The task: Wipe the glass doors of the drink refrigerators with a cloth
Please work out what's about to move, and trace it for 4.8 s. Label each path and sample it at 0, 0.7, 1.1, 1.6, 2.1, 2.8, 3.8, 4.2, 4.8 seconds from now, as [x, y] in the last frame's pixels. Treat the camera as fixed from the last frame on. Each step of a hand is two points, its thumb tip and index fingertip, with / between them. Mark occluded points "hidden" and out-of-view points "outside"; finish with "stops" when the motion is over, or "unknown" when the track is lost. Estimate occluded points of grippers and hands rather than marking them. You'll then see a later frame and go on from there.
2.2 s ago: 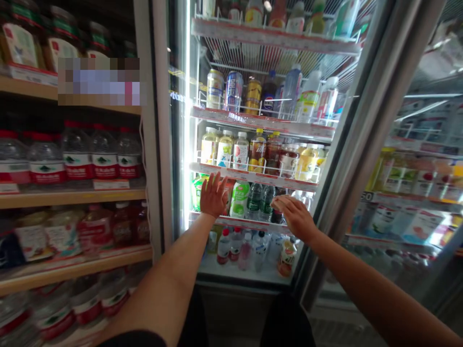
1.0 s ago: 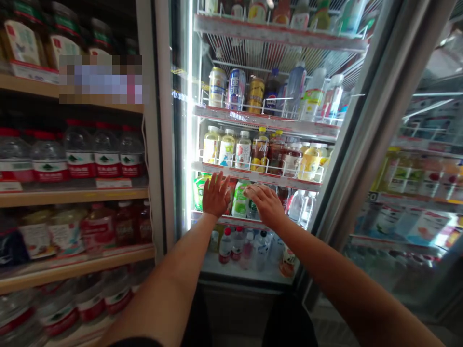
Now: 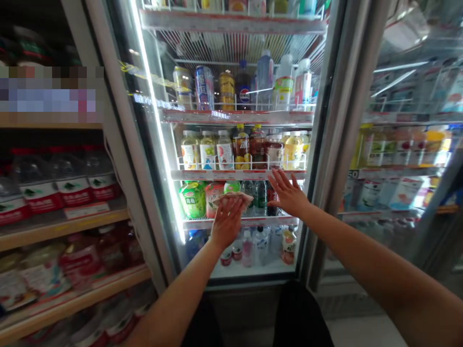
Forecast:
small beige cloth: [237, 200] [206, 210] [218, 218] [236, 222] [256, 223] [260, 226] [252, 176] [261, 148] [248, 173]
left hand: [238, 217]/[245, 204] [218, 229]/[213, 212] [223, 238]/[225, 222] [236, 242]/[244, 225] [253, 243]/[264, 227] [252, 238]/[263, 228] [243, 192]/[254, 178] [249, 163]/[262, 150] [240, 188]/[252, 173]
right hand: [268, 201]/[269, 175] [269, 210]/[266, 175] stops

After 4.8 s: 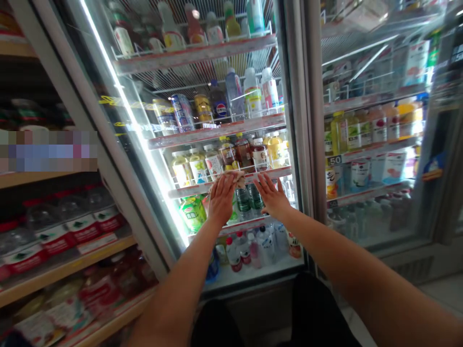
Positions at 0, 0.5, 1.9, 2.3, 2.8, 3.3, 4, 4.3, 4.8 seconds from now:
small beige cloth: [234, 180] [237, 195] [233, 185] [245, 214] [239, 210] [225, 180] [220, 153] [226, 165] [236, 193]
left hand: [230, 195]/[238, 180] [229, 209]/[241, 197] [226, 200]/[235, 185] [241, 229]/[251, 219] [231, 223]/[243, 214] [217, 195]/[227, 181] [216, 170]/[221, 149] [230, 182]/[230, 164] [231, 207]/[240, 192]

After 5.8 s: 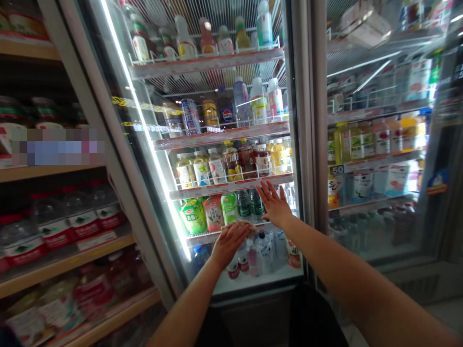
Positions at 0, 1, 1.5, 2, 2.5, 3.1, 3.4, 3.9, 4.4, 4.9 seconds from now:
small beige cloth: [245, 230] [231, 182] [239, 189] [240, 200] [243, 231] [247, 239] [236, 229] [235, 227] [234, 210] [233, 201]
left hand: [241, 239]/[249, 230] [222, 187]/[232, 174] [234, 200]/[245, 188] [234, 213]/[244, 202] [239, 244]/[248, 236] [237, 236]/[247, 228] [232, 225]/[236, 222] [232, 236]/[237, 223] [227, 224]/[236, 208] [227, 217]/[231, 201]

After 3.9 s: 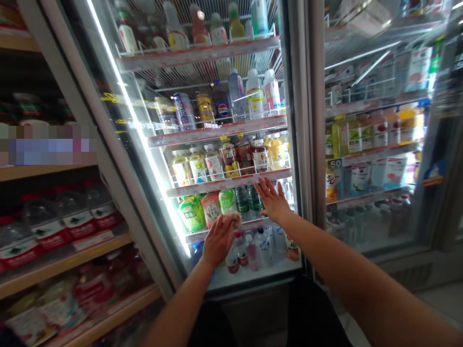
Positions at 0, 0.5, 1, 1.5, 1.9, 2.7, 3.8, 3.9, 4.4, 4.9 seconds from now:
small beige cloth: [233, 223] [232, 206] [231, 198] [237, 202] [234, 200] [235, 189] [237, 193] [237, 197] [234, 206] [236, 179]
left hand: [231, 232]/[235, 219] [224, 220]/[233, 204] [224, 213]/[228, 198] [226, 215]/[234, 199] [223, 213]/[231, 196] [232, 202]/[229, 187] [222, 210]/[220, 198] stops

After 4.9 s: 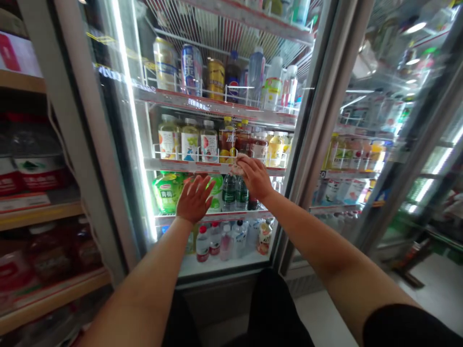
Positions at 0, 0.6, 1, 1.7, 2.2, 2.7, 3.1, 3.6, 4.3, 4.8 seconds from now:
small beige cloth: [239, 166] [239, 170] [239, 165] [242, 172] [244, 183] [252, 176] [250, 180] [246, 171] [244, 167] [246, 167]
right hand: [240, 173]/[233, 165] [241, 174]/[233, 166] [241, 173]/[235, 165] [244, 177]/[237, 170] [248, 185]/[240, 178] [255, 181]/[247, 173] [254, 184]/[246, 177] [249, 175]/[241, 167] stops

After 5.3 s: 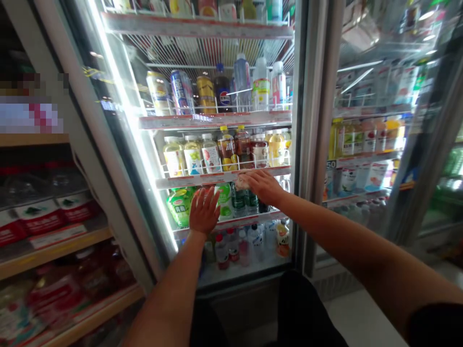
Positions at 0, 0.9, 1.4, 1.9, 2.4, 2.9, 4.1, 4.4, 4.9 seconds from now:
small beige cloth: [242, 181] [246, 173] [248, 175] [245, 181] [232, 172] [250, 193] [238, 194] [235, 176] [206, 174]
right hand: [247, 183]/[238, 176] [249, 180]/[239, 172] [251, 181]/[241, 174] [249, 186]/[238, 179] [235, 178]/[225, 171] [254, 198]/[243, 193] [243, 201]/[231, 197] [239, 183]/[228, 175] [212, 177]/[198, 169]

